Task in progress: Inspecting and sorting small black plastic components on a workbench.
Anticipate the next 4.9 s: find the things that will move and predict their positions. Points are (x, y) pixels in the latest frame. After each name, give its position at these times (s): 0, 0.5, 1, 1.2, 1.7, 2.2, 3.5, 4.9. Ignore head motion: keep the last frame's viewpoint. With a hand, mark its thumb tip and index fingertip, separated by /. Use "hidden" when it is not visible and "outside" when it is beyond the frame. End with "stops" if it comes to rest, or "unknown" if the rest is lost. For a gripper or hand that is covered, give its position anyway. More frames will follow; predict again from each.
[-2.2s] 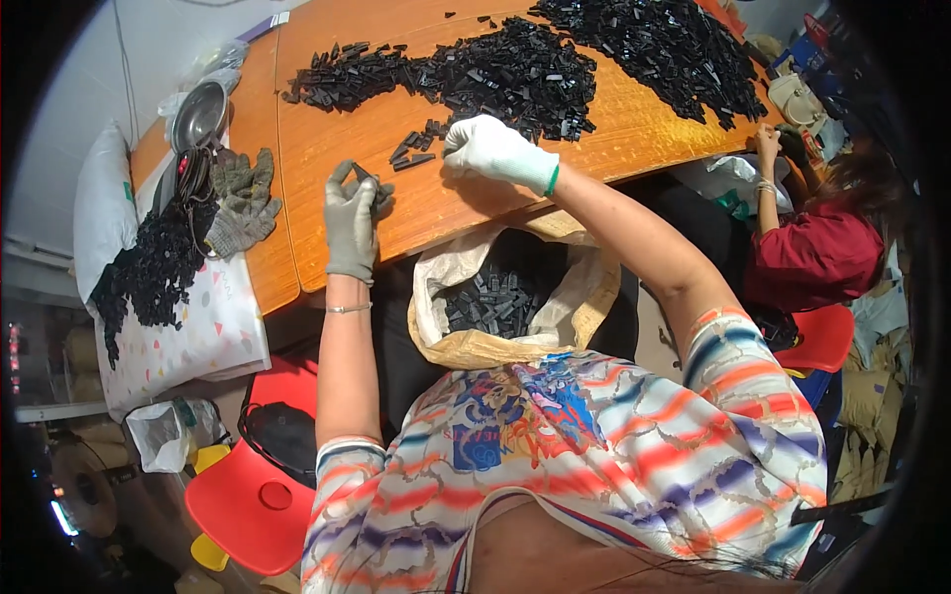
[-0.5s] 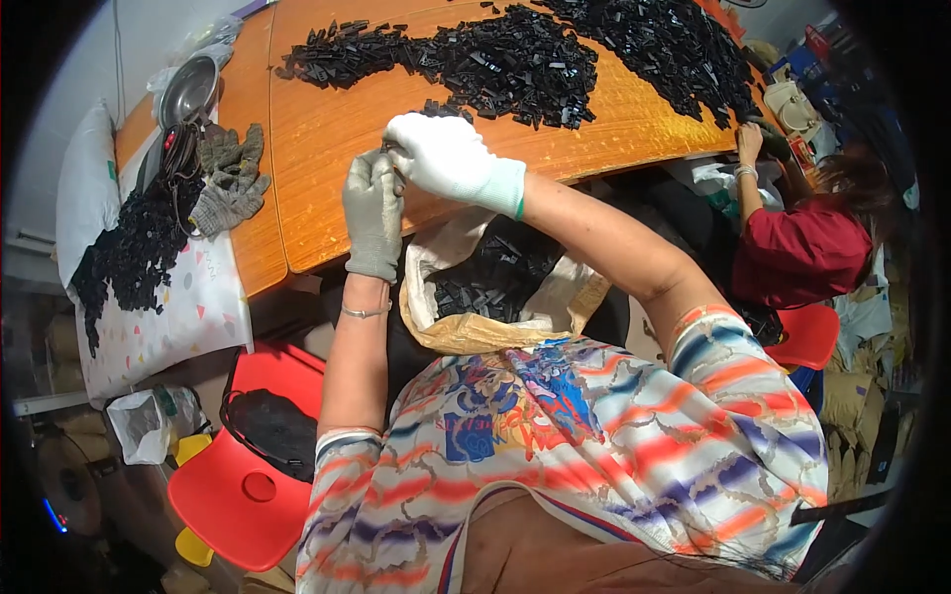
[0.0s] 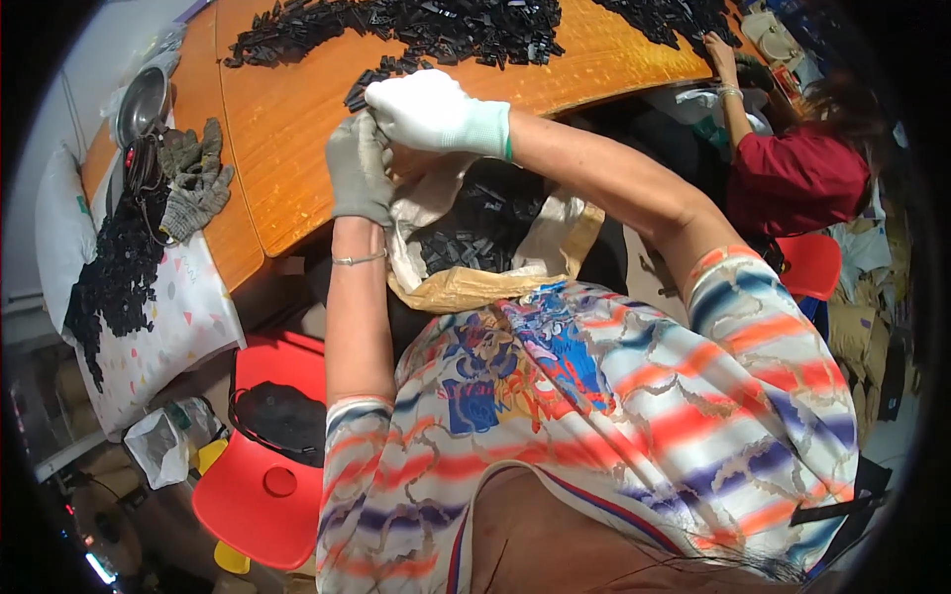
bunch of small black plastic pieces: (378, 126) (404, 139) hidden hidden hidden hidden hidden hidden
tapered black plastic piece: (375, 102) (375, 102) (375, 102) (375, 102) (381, 105) (372, 120) (391, 130) hidden
left hand: (368, 109)/(377, 126) (390, 141)/(399, 145) (421, 177)/(416, 158) (370, 115)/(363, 102) (373, 114)/(362, 100) (371, 122)/(381, 118) (383, 134)/(397, 134) (449, 202)/(442, 184)
right hand: (384, 114)/(384, 107) (411, 112)/(402, 123) (428, 102)/(440, 109) (404, 71)/(419, 73) (408, 85)/(408, 81) (420, 110)/(427, 108) (406, 131)/(412, 124) (420, 119)/(434, 125)

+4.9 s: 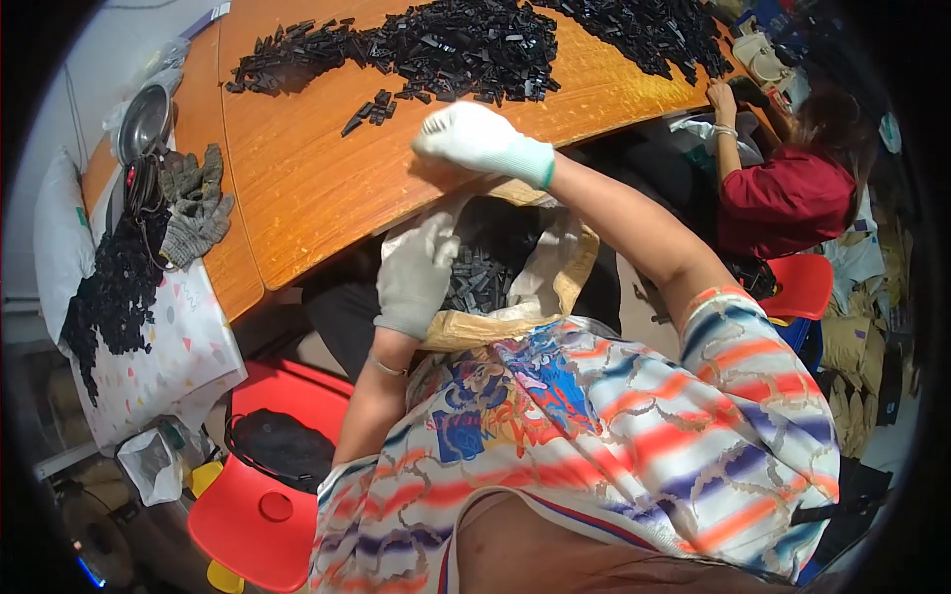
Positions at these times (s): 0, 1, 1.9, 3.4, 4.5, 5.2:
tapered black plastic piece: (355, 120) (322, 119) (352, 147) hidden hidden hidden
left hand: (444, 237)/(437, 218) (334, 127)/(319, 117) (363, 153)/(370, 145) (358, 158)/(377, 170) (402, 191)/(422, 192) (298, 131)/(284, 113)
right hand: (416, 154)/(429, 159) (395, 132)/(396, 130) (384, 129)/(381, 128) (376, 163)/(380, 155) (404, 171)/(407, 174) (383, 114)/(384, 113)

